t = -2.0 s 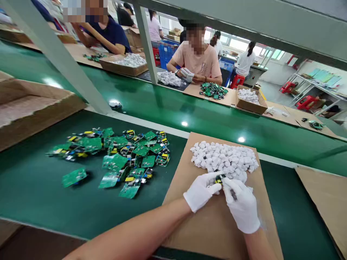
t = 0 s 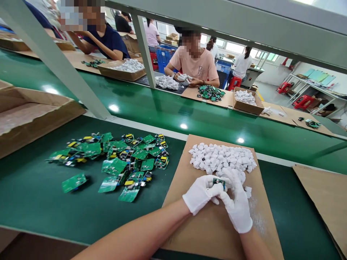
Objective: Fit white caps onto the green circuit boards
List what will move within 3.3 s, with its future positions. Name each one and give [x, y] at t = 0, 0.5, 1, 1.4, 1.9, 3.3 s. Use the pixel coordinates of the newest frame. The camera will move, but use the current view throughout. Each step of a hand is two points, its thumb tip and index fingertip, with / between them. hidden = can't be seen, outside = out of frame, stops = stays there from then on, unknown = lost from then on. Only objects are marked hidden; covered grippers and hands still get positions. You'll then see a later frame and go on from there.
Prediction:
green circuit board: [219, 183] [223, 185] [221, 191] [221, 191] [222, 184] [224, 184]
white plastic cap: [222, 181] [225, 188] [224, 185] [224, 182] [223, 180] [226, 180]
left hand: [226, 189]/[226, 188] [223, 187]/[228, 185] [220, 186]/[221, 188] [222, 188]/[224, 188] [226, 188]/[229, 184] [227, 187]/[225, 192]
right hand: [220, 190]/[226, 170] [228, 184]/[223, 172] [221, 187]/[220, 173] [221, 185]/[218, 174] [221, 185]/[216, 176] [228, 182]/[219, 175]

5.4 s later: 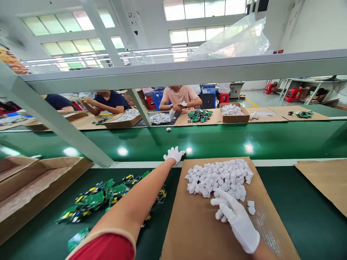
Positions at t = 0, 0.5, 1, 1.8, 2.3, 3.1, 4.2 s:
green circuit board: [183, 154] [100, 163] stops
green circuit board: hidden [158, 185] [184, 187] [216, 212] [215, 208] [216, 210] [219, 210]
white plastic cap: [251, 207] [251, 207] [251, 207] hidden hidden [239, 211] [225, 210]
left hand: [186, 150]/[181, 147] [159, 187]/[164, 182] [185, 181]/[188, 183] [217, 209]/[220, 203] [214, 205]/[220, 200] [222, 219]/[221, 205] [221, 215]/[224, 200]
right hand: [221, 201]/[216, 190] [213, 209]/[209, 200] [218, 205]/[213, 196] [237, 235]/[233, 210] [237, 243]/[233, 211] [241, 216]/[239, 202] [226, 212]/[229, 209]

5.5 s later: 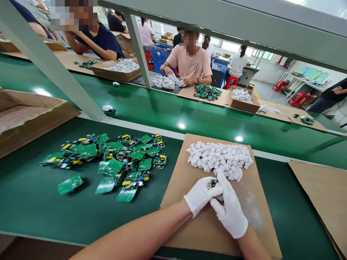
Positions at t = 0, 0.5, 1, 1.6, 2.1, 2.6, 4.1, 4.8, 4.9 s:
green circuit board: [213, 184] [219, 182] [218, 185] [223, 186] [223, 188] [228, 192] [223, 188] [226, 186] [226, 186]
white plastic cap: [218, 183] [219, 187] [222, 183] hidden hidden [231, 191] hidden [226, 181] [226, 180]
left hand: [227, 190]/[223, 192] [220, 182]/[222, 189] [227, 192]/[225, 192] [224, 187]/[227, 193] [228, 195]/[228, 193] [223, 190]/[228, 189] [228, 195]/[227, 198] [227, 200]/[233, 194] [227, 202]/[232, 192]
right hand: [216, 195]/[217, 176] [221, 192]/[223, 175] [220, 195]/[221, 177] [219, 191]/[220, 174] [223, 188]/[219, 178] [232, 185]/[222, 174] [226, 188]/[218, 178] [222, 189]/[218, 179] [222, 189]/[217, 181]

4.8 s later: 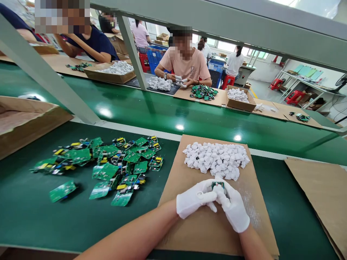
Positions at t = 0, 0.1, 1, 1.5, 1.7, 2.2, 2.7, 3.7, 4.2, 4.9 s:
green circuit board: [218, 186] [218, 186] [212, 173] [177, 125] [172, 125] [152, 125] stops
white plastic cap: [218, 181] [218, 180] [211, 175] [187, 154] [177, 146] [151, 124] stops
green circuit board: hidden hidden hidden hidden hidden [157, 162] [211, 178] [208, 187] [229, 187] [231, 195]
handful of white plastic caps: hidden hidden hidden hidden hidden hidden [235, 175] [231, 185] [240, 186] [241, 182]
left hand: [222, 200]/[228, 193] [223, 202]/[228, 192] [216, 175]/[217, 169] [183, 126]/[181, 123] [177, 132]/[177, 128] [156, 171]/[162, 158] [212, 178]/[215, 178] [212, 181]/[216, 184] [239, 194]/[243, 178] [248, 191]/[241, 183]
right hand: [218, 189]/[214, 180] [218, 189]/[213, 182] [228, 186]/[225, 171] [215, 191]/[213, 179] [213, 192]/[212, 179] [211, 193]/[208, 183] [236, 181]/[234, 170] [231, 185]/[234, 177] [245, 178]/[240, 175] [243, 182]/[247, 180]

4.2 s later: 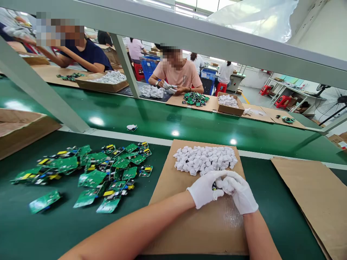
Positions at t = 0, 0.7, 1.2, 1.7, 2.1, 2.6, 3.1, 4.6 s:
green circuit board: [215, 186] [217, 194] [219, 192] [216, 191] [216, 191] [221, 186] [203, 179] [211, 181]
left hand: [224, 192]/[229, 177] [232, 188]/[227, 182] [234, 186]/[227, 183] [232, 182]/[225, 181] [230, 181]/[226, 188] [231, 177]/[231, 176] [213, 168]/[216, 168] [220, 182]/[220, 175]
right hand: [230, 177]/[227, 174] [228, 181]/[232, 179] [236, 174]/[235, 175] [238, 175]/[237, 174] [226, 187]/[223, 175] [238, 174]/[237, 170] [214, 192]/[214, 180] [229, 183]/[224, 183]

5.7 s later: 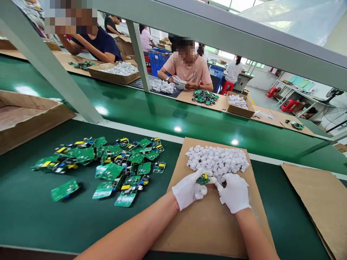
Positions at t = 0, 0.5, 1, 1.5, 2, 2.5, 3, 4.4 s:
handful of white plastic caps: [222, 188] [225, 190] [231, 190] [229, 192] [231, 192] [223, 194] stops
left hand: [205, 169]/[213, 174] [205, 169]/[212, 174] [209, 177]/[213, 179] [210, 178]/[214, 178] [209, 177]/[213, 175] [205, 173]/[211, 171] [207, 176]/[210, 167] [204, 171]/[208, 170]
right hand: [220, 183]/[224, 184] [224, 182]/[222, 181] [239, 176]/[235, 174] [231, 194]/[226, 194] [238, 179]/[236, 175] [230, 176]/[222, 177] [224, 180]/[221, 179] [222, 177]/[217, 175]

